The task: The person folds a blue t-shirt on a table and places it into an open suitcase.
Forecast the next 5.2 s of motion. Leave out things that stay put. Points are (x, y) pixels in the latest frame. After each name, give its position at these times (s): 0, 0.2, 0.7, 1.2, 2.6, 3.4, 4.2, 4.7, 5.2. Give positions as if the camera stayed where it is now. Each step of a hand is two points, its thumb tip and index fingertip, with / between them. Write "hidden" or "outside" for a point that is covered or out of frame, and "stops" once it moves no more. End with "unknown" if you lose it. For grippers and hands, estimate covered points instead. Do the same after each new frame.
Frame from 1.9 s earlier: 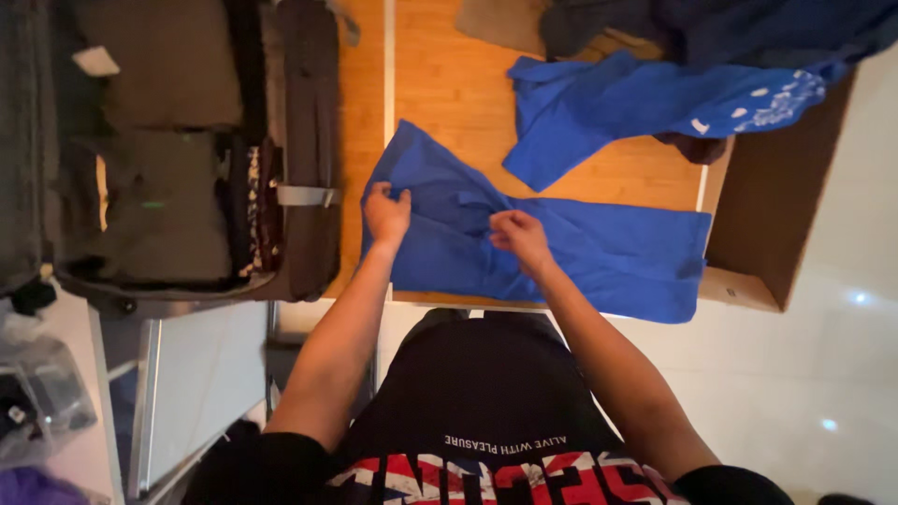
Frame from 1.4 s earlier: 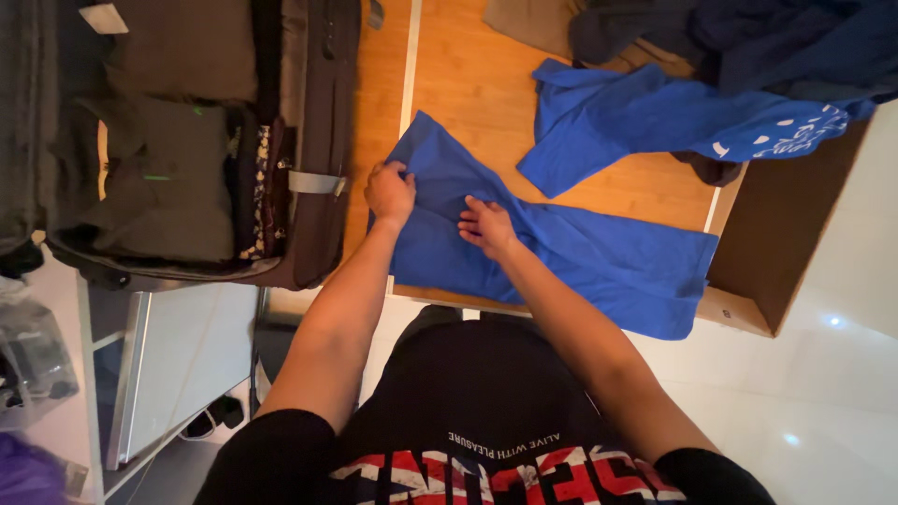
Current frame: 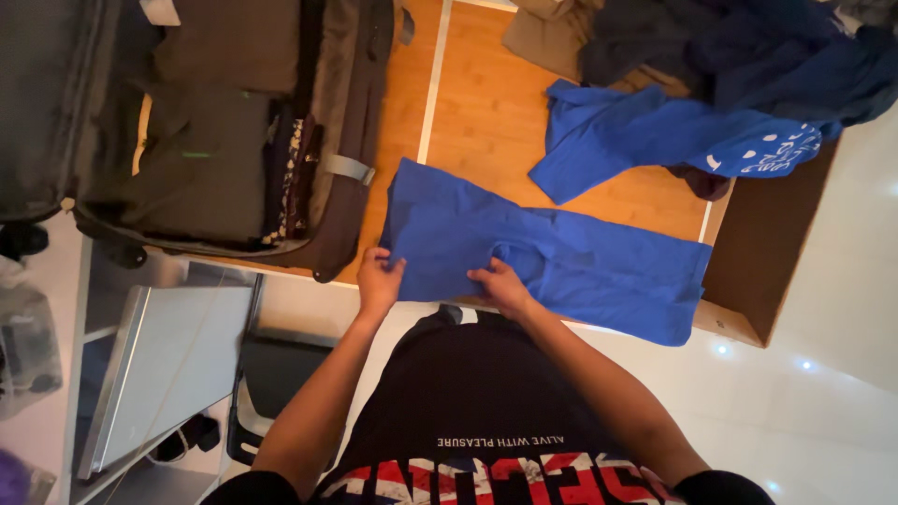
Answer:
plain blue t-shirt: (536, 258) (535, 258) (537, 256) (536, 258) (533, 249) (564, 242) (568, 245) (562, 252) (527, 240)
left hand: (402, 262)/(386, 255) (406, 280)/(394, 274) (404, 212)/(401, 214) (404, 230)/(381, 210) (470, 220)/(474, 201) (591, 257)/(594, 237) (667, 280)/(667, 272) (667, 278)/(658, 281) (607, 246)/(608, 247)
right hand: (470, 270)/(468, 263) (468, 286)/(477, 277) (493, 231)/(491, 230) (478, 242)/(494, 231) (530, 235)/(536, 232) (658, 310)/(664, 317) (686, 304)/(695, 314) (671, 300)/(677, 299) (604, 289)/(624, 266)

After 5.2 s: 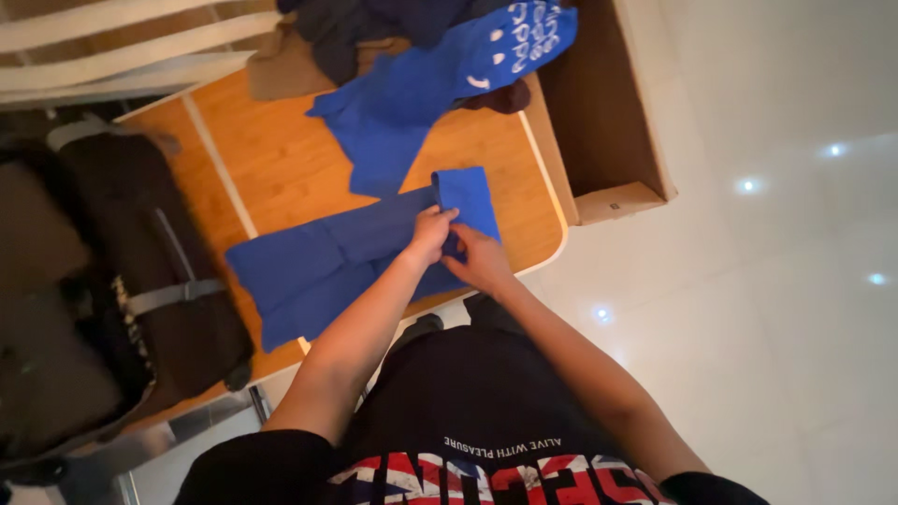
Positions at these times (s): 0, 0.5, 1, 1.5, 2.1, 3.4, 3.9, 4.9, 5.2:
plain blue t-shirt: (368, 257) (359, 256) (369, 249) (363, 257) (349, 271) (365, 264) (363, 273) (376, 271) (351, 251)
left hand: (456, 210)/(460, 209) (380, 231)/(373, 224) (395, 245)/(379, 232) (410, 261)/(398, 244) (383, 232)/(394, 232) (350, 249)/(327, 233) (381, 207)/(378, 200) (369, 263)/(372, 263) (312, 246)/(351, 240)
right hand: (449, 258)/(454, 227) (448, 260)/(458, 238) (466, 237)/(486, 221) (449, 226)/(455, 225) (393, 268)/(393, 244) (414, 305)/(421, 290) (428, 319)/(409, 291) (399, 272)/(406, 258) (369, 272)/(366, 242)

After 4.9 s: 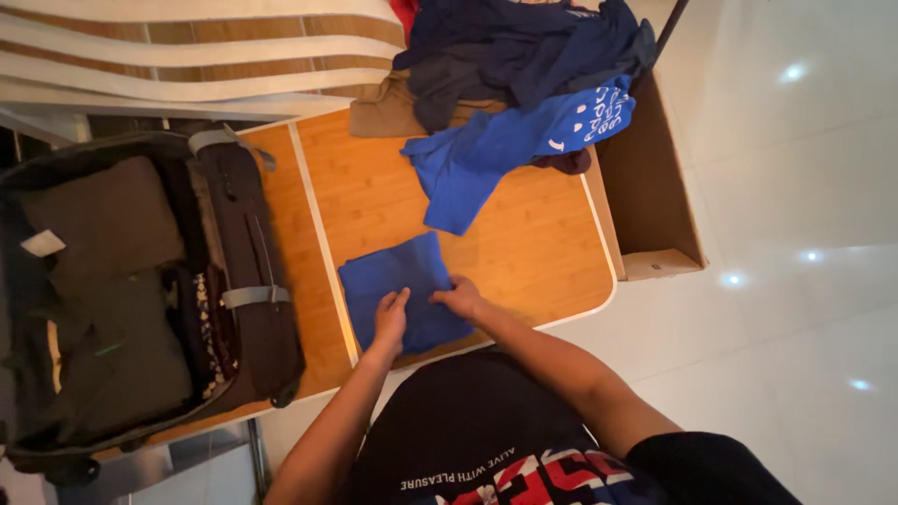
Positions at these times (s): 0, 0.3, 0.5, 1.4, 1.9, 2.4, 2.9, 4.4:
plain blue t-shirt: (404, 295) (396, 269) (399, 237) (413, 268) (403, 271) (412, 275) (420, 269) (319, 269)
left hand: (401, 285)/(398, 287) (360, 260)/(389, 261) (333, 254)/(377, 239) (375, 289)/(369, 292) (367, 305)/(364, 312) (390, 316)/(382, 315) (390, 267)/(378, 263) (272, 279)/(263, 261)
right hand: (429, 298)/(433, 286) (415, 290)/(415, 262) (420, 275)/(412, 260) (445, 240)/(453, 235) (447, 251)/(455, 252) (449, 310)/(460, 311) (455, 289)/(457, 293) (380, 248)/(370, 235)

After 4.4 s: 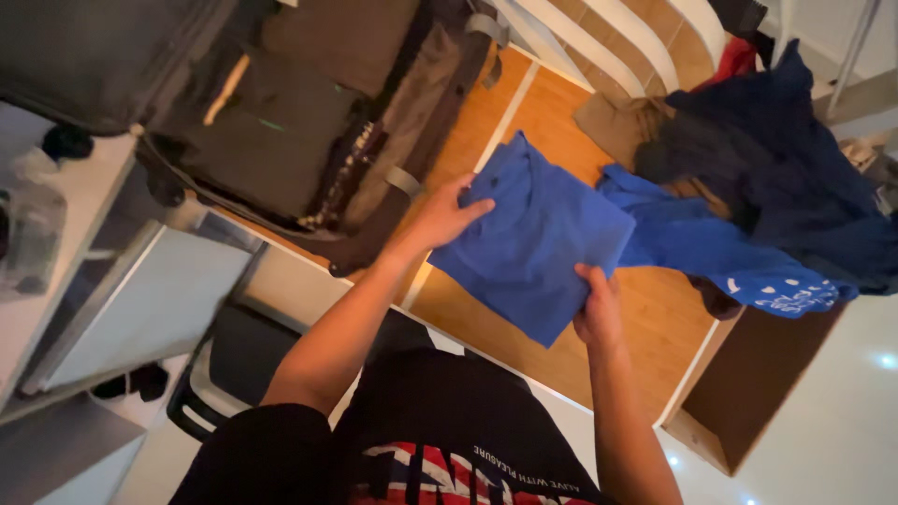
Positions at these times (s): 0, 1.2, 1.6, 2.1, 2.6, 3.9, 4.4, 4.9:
plain blue t-shirt: (532, 236) (386, 19) (381, 16) (390, 30) (390, 31) (403, 48) stops
left hand: (491, 205)/(492, 184) (365, 60)/(338, 11) (367, 79)/(346, 38) (394, 42)/outside (400, 52)/outside (424, 110)/(413, 85) (517, 249)/(521, 247) (558, 310)/(558, 315)
right hand: (581, 266)/(575, 245) (418, 47)/(447, 30) (399, 83)/(412, 20) (404, 96)/outside (402, 99)/outside (434, 151)/(442, 130) (567, 274)/(572, 271) (715, 331)/(713, 328)

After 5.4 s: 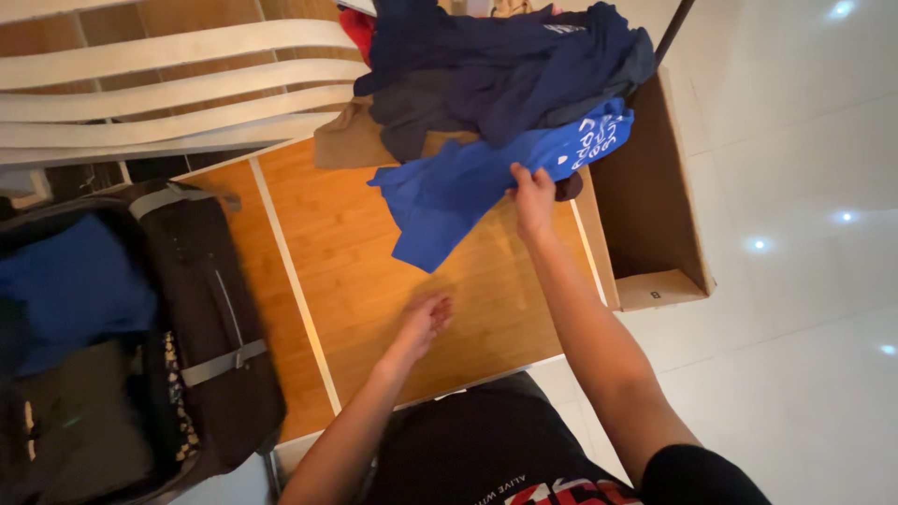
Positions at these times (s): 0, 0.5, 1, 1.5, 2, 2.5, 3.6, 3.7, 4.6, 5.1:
blue t-shirt with white smiley print: (491, 174) (477, 261) (447, 309) (415, 348) (385, 359) (369, 363) (334, 351) (333, 353) (357, 347) (352, 332)
left hand: (437, 297)/(443, 296) (431, 275)/(467, 288) (400, 337)/(404, 329) (385, 361)/(369, 356) (426, 334)/(428, 338) (353, 306)/(362, 309) (426, 359)/(417, 338) (424, 357)/(426, 339) (399, 269)/(394, 265) (339, 281)/(349, 277)
right hand: (517, 165)/(519, 169) (471, 285)/(467, 285) (439, 367)/(448, 369) (473, 351)/(475, 325) (460, 320)/(463, 322) (446, 353)/(451, 334) (430, 308)/(414, 303) (435, 300)/(420, 294) (430, 346)/(428, 347) (424, 306)/(465, 267)

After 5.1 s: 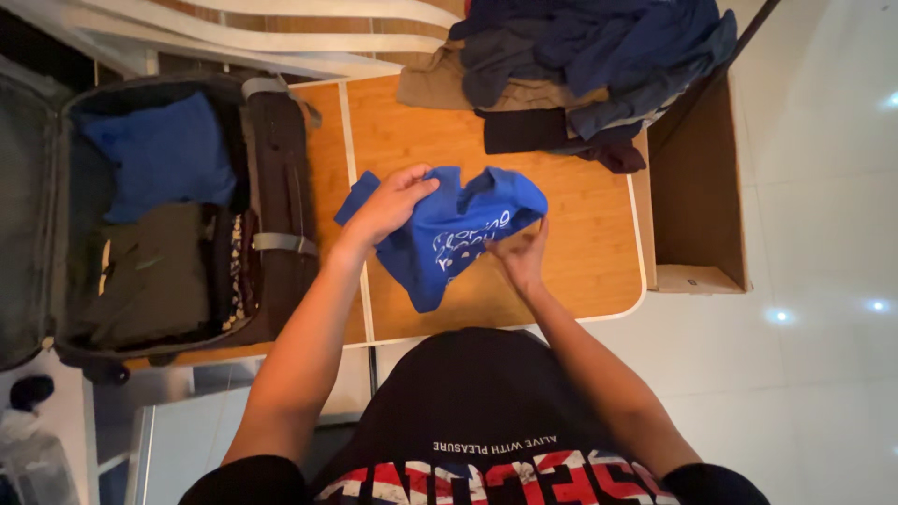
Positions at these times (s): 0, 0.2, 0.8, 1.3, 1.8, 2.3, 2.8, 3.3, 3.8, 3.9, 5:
blue t-shirt with white smiley print: (446, 229) (434, 221) (432, 199) (479, 173) (471, 199) (462, 197) (460, 220) (447, 230) (454, 244) (453, 246) (464, 243)
left hand: (436, 182)/(443, 182) (414, 188)/(427, 187) (348, 167)/(354, 166) (394, 163)/(383, 155) (416, 234)/(384, 229) (388, 230)/(379, 225) (404, 240)/(390, 208) (375, 304)/(375, 302) (391, 324)/(392, 323) (392, 324)/(393, 323) (410, 190)/(400, 170)
right hand: (488, 241)/(535, 215) (479, 219)/(533, 196) (506, 203)/(505, 207) (477, 224)/(477, 214) (458, 265)/(450, 242) (450, 264)/(450, 251) (459, 271)/(463, 250) (501, 254)/(500, 245) (523, 295)/(548, 270) (523, 304)/(548, 285) (491, 203)/(500, 190)

